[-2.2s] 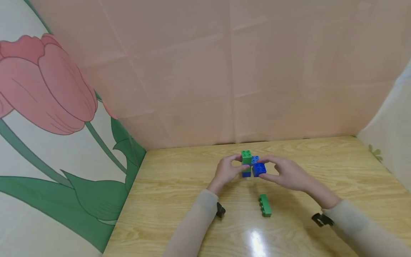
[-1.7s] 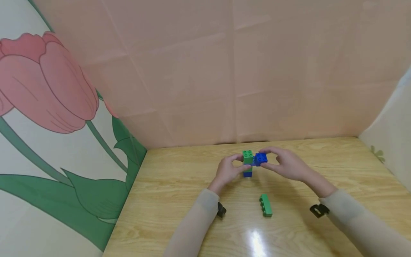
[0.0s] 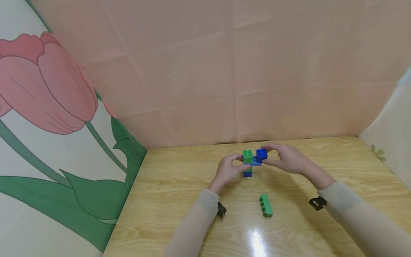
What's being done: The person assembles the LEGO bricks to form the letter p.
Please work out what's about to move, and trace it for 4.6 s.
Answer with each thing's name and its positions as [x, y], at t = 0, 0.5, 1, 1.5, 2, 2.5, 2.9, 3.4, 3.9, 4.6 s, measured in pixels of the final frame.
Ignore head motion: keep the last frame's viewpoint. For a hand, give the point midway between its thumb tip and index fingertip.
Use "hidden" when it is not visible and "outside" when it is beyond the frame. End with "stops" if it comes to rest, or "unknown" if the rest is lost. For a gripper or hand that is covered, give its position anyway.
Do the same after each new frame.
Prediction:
right hand: [270, 155] [277, 167] [275, 197] [272, 205] [270, 205] [277, 203] [278, 203] [276, 195] [277, 199] [274, 207]

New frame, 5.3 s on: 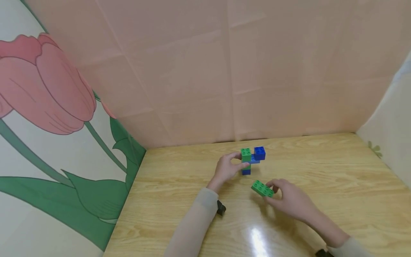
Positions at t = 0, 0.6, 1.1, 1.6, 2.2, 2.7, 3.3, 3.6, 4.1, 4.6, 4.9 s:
long green brick: [263, 189] [262, 157] [255, 146] [252, 149] stops
right hand: [272, 193] [273, 159] [267, 147] [263, 148] [258, 146] [254, 148] [254, 148] [256, 147] [269, 151] [269, 153] [270, 149]

